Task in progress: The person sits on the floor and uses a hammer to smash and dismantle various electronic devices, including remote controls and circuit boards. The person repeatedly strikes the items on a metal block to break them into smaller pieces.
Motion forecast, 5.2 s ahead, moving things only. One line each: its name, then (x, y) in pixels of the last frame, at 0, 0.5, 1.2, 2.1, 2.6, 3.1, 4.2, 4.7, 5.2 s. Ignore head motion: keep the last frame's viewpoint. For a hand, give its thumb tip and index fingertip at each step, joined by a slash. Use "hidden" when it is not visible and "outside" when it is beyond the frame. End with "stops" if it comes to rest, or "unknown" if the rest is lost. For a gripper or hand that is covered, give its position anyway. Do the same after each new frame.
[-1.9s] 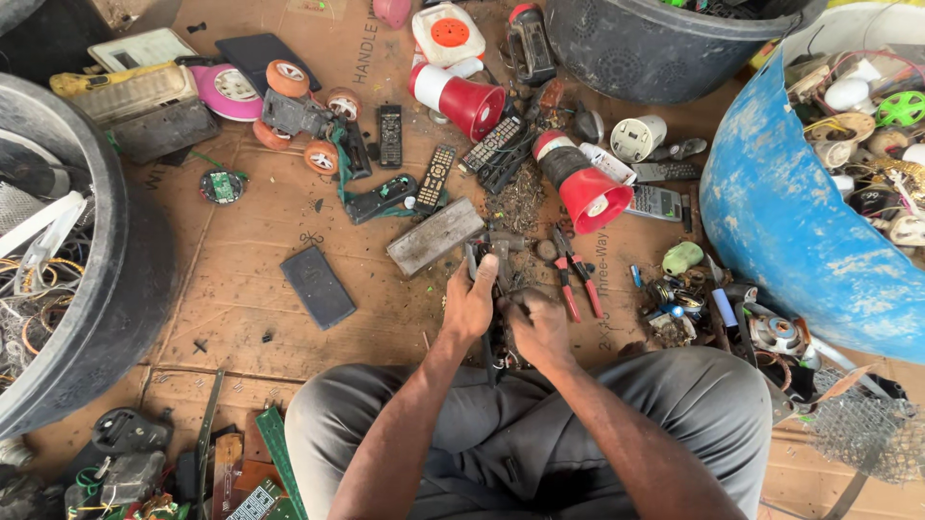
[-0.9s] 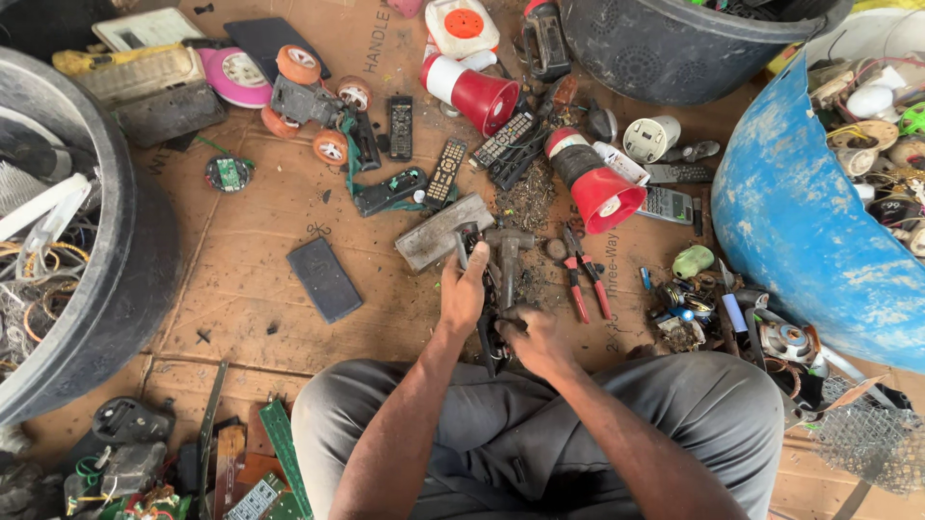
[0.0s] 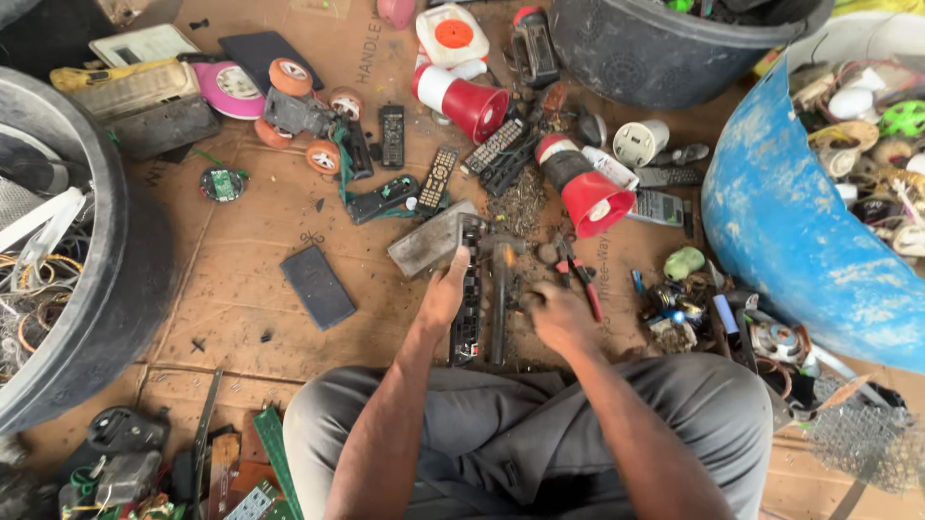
long black plastic socket casing: (467, 293) (489, 314) (455, 291) (487, 313) (486, 327) (456, 287) (663, 25) hidden hidden
red megaphone with black tape band: (582, 183) (582, 183) (582, 183) (582, 183) (582, 183) (582, 183) (582, 183) (582, 183) (566, 173)
grey rectangular metal block: (432, 240) (432, 240) (432, 240) (432, 240) (432, 240) (432, 240) (449, 219) (431, 210) (426, 207)
left hand: (464, 248)/(464, 252) (496, 257)/(512, 282) (414, 232)/(460, 240) (485, 254)/(509, 263) (497, 259)/(503, 285) (425, 230)/(454, 242) (414, 224)/(425, 223) (403, 224)/(411, 218) (417, 220)/(416, 215)
right hand: (531, 295)/(531, 286) (523, 280)/(513, 286) (633, 257)/(625, 255) (499, 305)/(502, 287) (502, 320)/(513, 312) (483, 347)/(485, 321) (717, 57)/(657, 78) (503, 267)/(507, 275) (562, 217)/(601, 167)

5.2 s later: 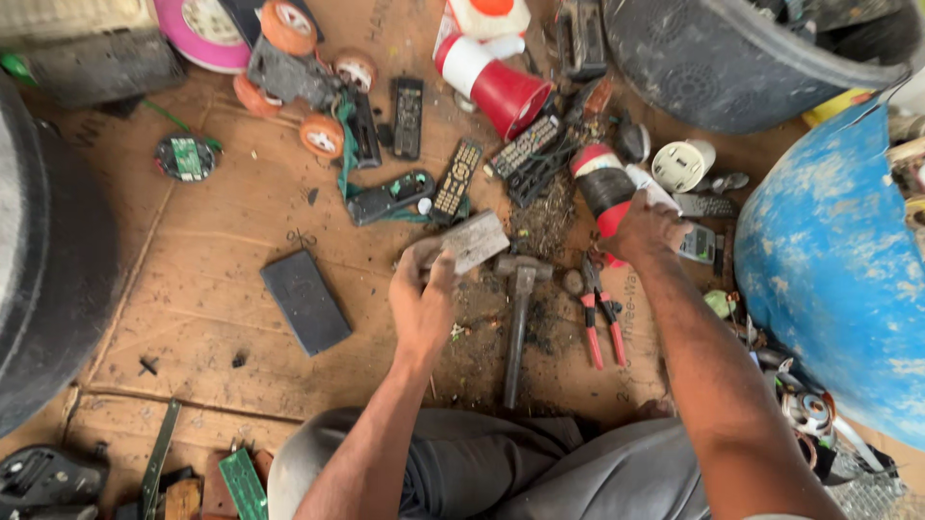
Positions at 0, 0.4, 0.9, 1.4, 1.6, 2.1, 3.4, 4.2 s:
red megaphone with black tape band: (610, 198) (673, 187) (691, 206) stops
grey rectangular metal block: (462, 247) (458, 259) (453, 248) (450, 261) (452, 256) (473, 270) stops
black and silver remote control: (541, 170) (541, 170) (543, 169) (574, 229) (513, 314) (852, 392) (579, 314) (526, 318)
left hand: (445, 257)/(441, 245) (432, 273)/(433, 260) (449, 255)/(447, 246) (472, 252)/(464, 252) (491, 266)/(481, 254) (444, 279)/(428, 261) (528, 324)/(531, 281) (513, 295)/(503, 292)
right hand: (597, 247)/(648, 193) (645, 239)/(702, 191) (510, 211)/(528, 189) (607, 266)/(598, 278) (534, 363)/(532, 342) (682, 339)/(681, 322) (581, 355)/(594, 349) (521, 361)/(544, 355)

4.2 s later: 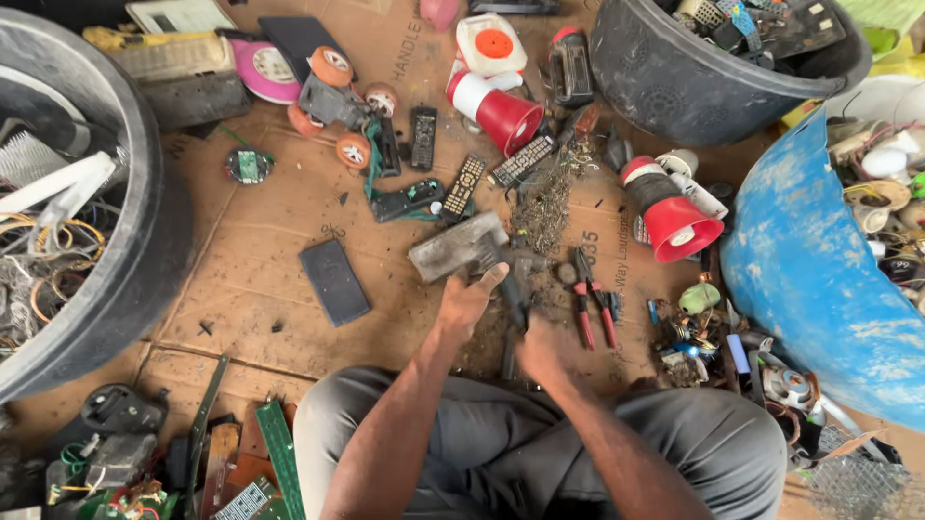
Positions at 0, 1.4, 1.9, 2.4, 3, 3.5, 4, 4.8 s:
black and silver remote control: (509, 289) (482, 313) (410, 302) (418, 277) (486, 281) (533, 314) (533, 324) hidden
left hand: (498, 270)/(492, 272) (463, 251)/(466, 251) (411, 257)/(408, 261) (420, 253)/(411, 250) (472, 265)/(463, 255) (506, 271)/(523, 284) (511, 293)/(514, 298) (440, 242)/(431, 235)
right hand: (510, 337)/(531, 334) (511, 322)/(505, 315) (479, 326)/(477, 292) (617, 293)/(607, 283) (607, 303)/(607, 298) (522, 311)/(524, 298) (519, 309)/(517, 304) (576, 180)/(569, 177)

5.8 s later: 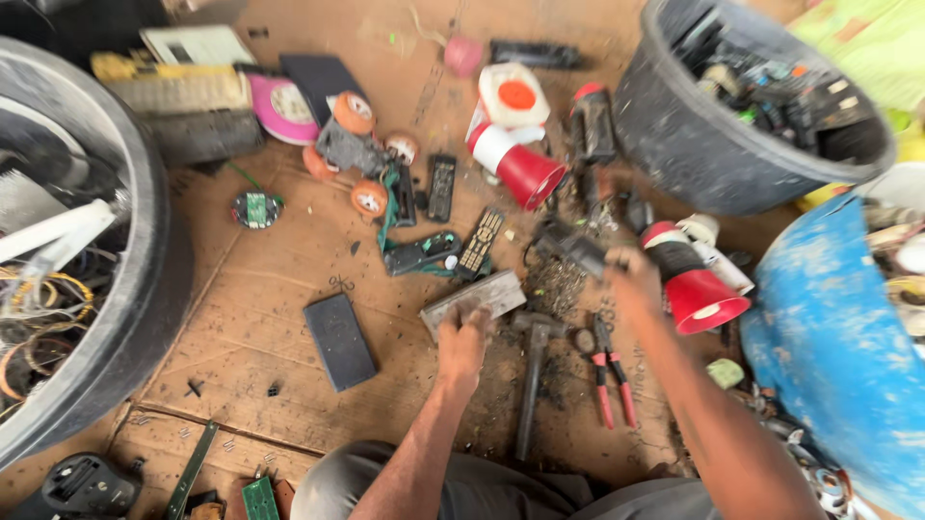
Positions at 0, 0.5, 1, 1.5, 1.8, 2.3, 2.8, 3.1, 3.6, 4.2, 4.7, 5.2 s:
grey rectangular metal block: (473, 305) (488, 295) (476, 296) (483, 318) (493, 308) (492, 310) (496, 319) (496, 319) (486, 306) (499, 317) (498, 302) (492, 302)
dark remote control with white buttons: (575, 248) (517, 362) outside (580, 348) (631, 324) (574, 356) (535, 374) (566, 411) (599, 333) (554, 353) (754, 359) (546, 349)
left hand: (484, 305)/(479, 301) (501, 316)/(494, 307) (472, 331)/(433, 305) (484, 349)/(436, 313) (497, 331)/(453, 294) (502, 327)/(461, 295) (538, 338)/(530, 323) (534, 342)/(554, 324) (487, 319)/(484, 312) (556, 370)/(543, 327) (505, 327)/(486, 298) (548, 343)/(540, 325)
right hand: (599, 272)/(603, 257) (512, 411)/(511, 412) (867, 192)/(858, 208) (575, 370)/(594, 349) (591, 367)/(606, 370) (579, 373)/(595, 374) (529, 413)/(541, 405) (575, 433)/(552, 432) (607, 382)/(620, 376) (565, 394)/(588, 352) (662, 387)/(681, 367) (541, 399)/(561, 373)

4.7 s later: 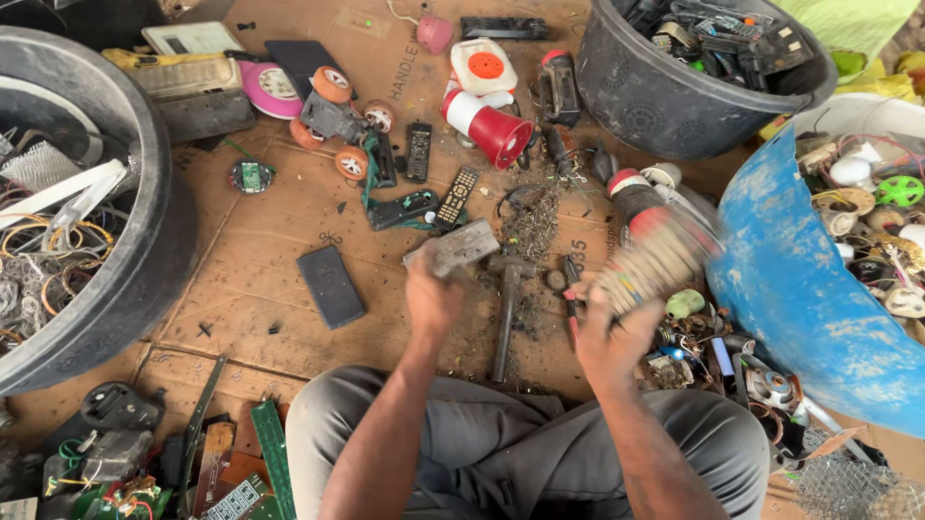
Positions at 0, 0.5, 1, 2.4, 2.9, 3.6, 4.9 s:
dark remote control with white buttons: (653, 266) (499, 289) (732, 332) (521, 296) (495, 301) (497, 313) (509, 329)
left hand: (461, 272)/(443, 248) (500, 284)/(495, 272) (444, 254)/(446, 255) (454, 268)/(457, 265) (502, 278)/(498, 272) (503, 282)/(494, 280) (508, 292)/(494, 267)
right hand: (585, 302)/(604, 286) (502, 339)/(519, 316) (557, 301)/(581, 288) (526, 331)/(539, 334) (499, 335)/(504, 326) (514, 326)/(501, 334) (497, 332)/(515, 302)

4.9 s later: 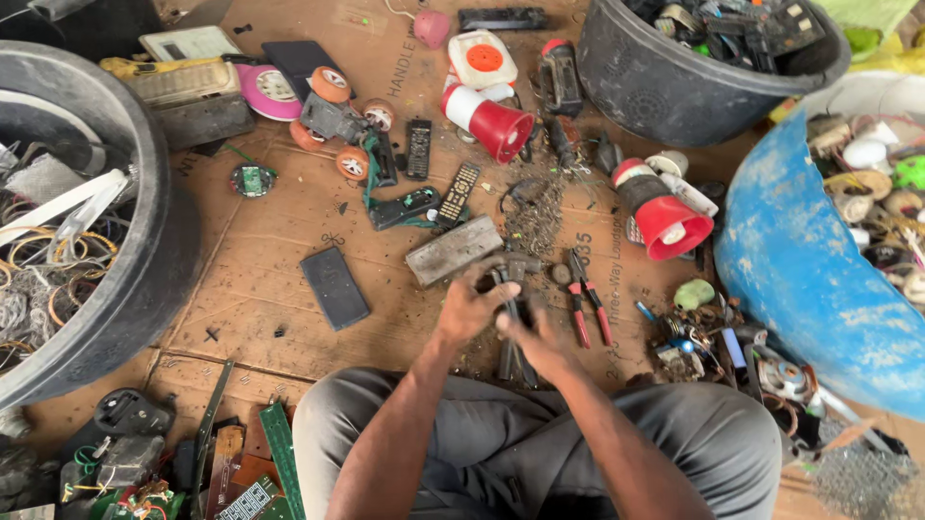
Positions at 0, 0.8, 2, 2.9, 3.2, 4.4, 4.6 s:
dark remote control with white buttons: (513, 321) (520, 317) (488, 351) (470, 335) (462, 317) (464, 307) (434, 284)
white rubber keypad sheet: hidden hidden (492, 324) (507, 325) (559, 305) (496, 310) (496, 310)
left hand: (510, 284)/(496, 258) (473, 281)/(480, 279) (464, 286)/(455, 277) (452, 273)/(439, 266) (434, 276)/(420, 272) (461, 277)/(460, 270) (437, 262)/(429, 256)
right hand: (501, 324)/(519, 293) (535, 290)/(508, 298) (497, 339)/(506, 334) (499, 335)/(499, 332) (552, 311)/(543, 307) (483, 349)/(492, 343) (509, 326)/(509, 324)

